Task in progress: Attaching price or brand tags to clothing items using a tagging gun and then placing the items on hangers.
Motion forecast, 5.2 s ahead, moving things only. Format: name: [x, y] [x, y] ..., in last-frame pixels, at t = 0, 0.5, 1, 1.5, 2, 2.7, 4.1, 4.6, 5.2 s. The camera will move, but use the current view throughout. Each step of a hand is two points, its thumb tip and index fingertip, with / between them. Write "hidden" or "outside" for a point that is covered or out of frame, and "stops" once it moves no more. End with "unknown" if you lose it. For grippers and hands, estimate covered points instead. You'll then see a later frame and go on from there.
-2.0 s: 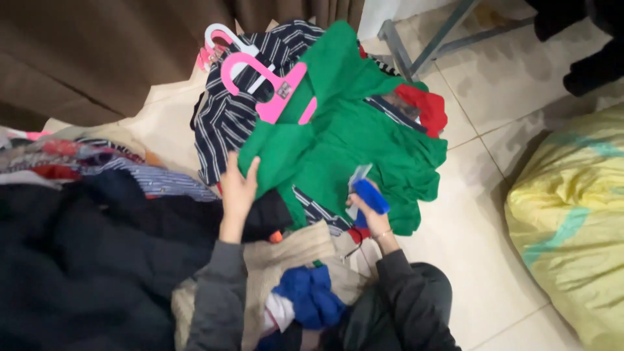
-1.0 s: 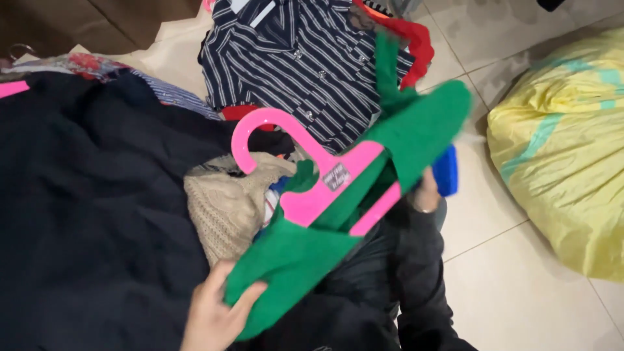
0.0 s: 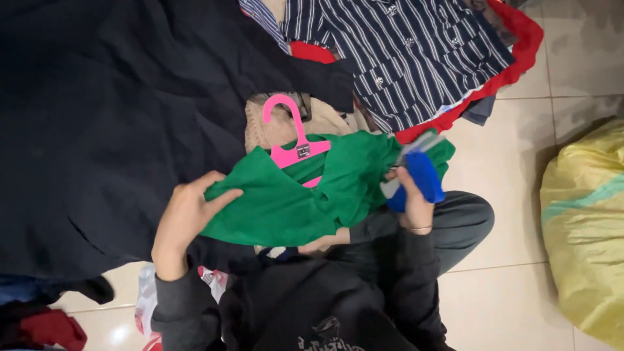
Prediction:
green shirt on pink hanger: [317, 190] [302, 185] [297, 184] [300, 179] [307, 169] [314, 167] [318, 167] stops
blue tagging gun: [420, 178] [335, 192] [329, 180] [312, 164] [294, 181] [298, 182] stops
small black clothing tag: hidden [309, 179] [304, 171] [283, 157] [267, 180] [271, 186] stops
left hand: [240, 196]/[228, 187] [280, 156]/[247, 150] [232, 165]/[230, 152] [228, 166]/[233, 155] [233, 177]/[248, 154] [237, 178]/[251, 157] [254, 170]/[254, 158] [254, 170]/[254, 158] [259, 171]/[258, 165]
right hand: [401, 165]/[395, 172] [312, 192]/[320, 165] [305, 182]/[312, 154] [289, 169]/[294, 149] [277, 181]/[276, 184] [279, 186]/[275, 183] [283, 189]/[279, 186] stops

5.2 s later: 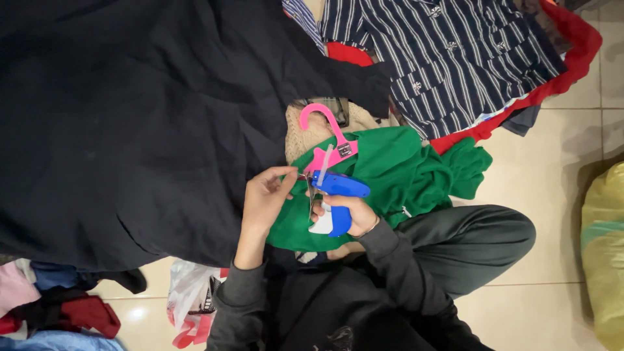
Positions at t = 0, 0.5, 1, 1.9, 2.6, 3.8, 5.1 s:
small black clothing tag: [310, 193] [307, 190] [306, 179] [308, 180] [308, 181] [314, 178] [314, 178]
left hand: [298, 177]/[297, 171] [304, 180]/[303, 171] [309, 183]/[305, 166] [310, 186]/[308, 170] [311, 185]/[309, 173] stops
right hand: [323, 195]/[318, 191] [321, 186]/[315, 195] [312, 184]/[311, 182] [312, 186]/[312, 187] [310, 184]/[312, 194] [323, 182]/[318, 206] [322, 182]/[318, 208]

